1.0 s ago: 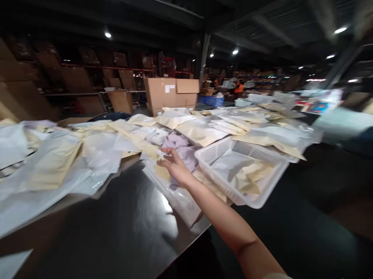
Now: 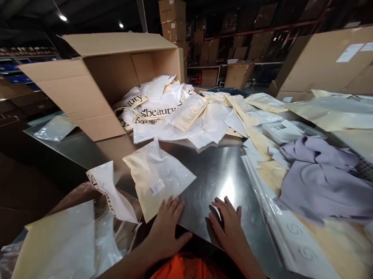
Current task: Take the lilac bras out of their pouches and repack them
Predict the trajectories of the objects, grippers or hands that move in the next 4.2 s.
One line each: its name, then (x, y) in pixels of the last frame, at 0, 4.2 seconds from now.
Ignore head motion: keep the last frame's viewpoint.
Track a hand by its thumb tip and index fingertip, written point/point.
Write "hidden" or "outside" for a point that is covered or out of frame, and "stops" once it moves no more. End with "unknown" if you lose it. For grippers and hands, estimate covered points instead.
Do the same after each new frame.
cream and clear pouch with small label: (157, 177) (205, 198)
left hand: (188, 235)/(184, 204) (213, 233)/(198, 213)
right hand: (212, 212)/(210, 205) (225, 231)/(228, 218)

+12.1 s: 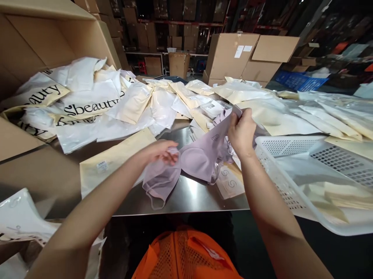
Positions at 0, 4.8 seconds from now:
cream and clear pouch with small label: (114, 165) (177, 174)
lilac bra: (189, 161) (179, 227)
left hand: (179, 145)/(177, 156) (150, 200)/(164, 184)
right hand: (233, 115)/(235, 116) (186, 185)/(176, 190)

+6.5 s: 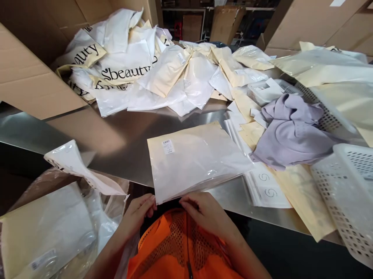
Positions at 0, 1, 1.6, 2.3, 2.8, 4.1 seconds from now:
cream and clear pouch with small label: (195, 161) (196, 162) (196, 162) (184, 167) (192, 179) (241, 150)
left hand: (155, 193)/(154, 210) (163, 199)/(159, 213) (163, 202)/(161, 215) (137, 193)/(128, 208) (171, 238)/(168, 250) unknown
right hand: (184, 201)/(180, 208) (162, 207)/(160, 222) (163, 201)/(167, 224) (244, 180)/(242, 194) (217, 182)/(215, 179) (304, 129)/(294, 123)

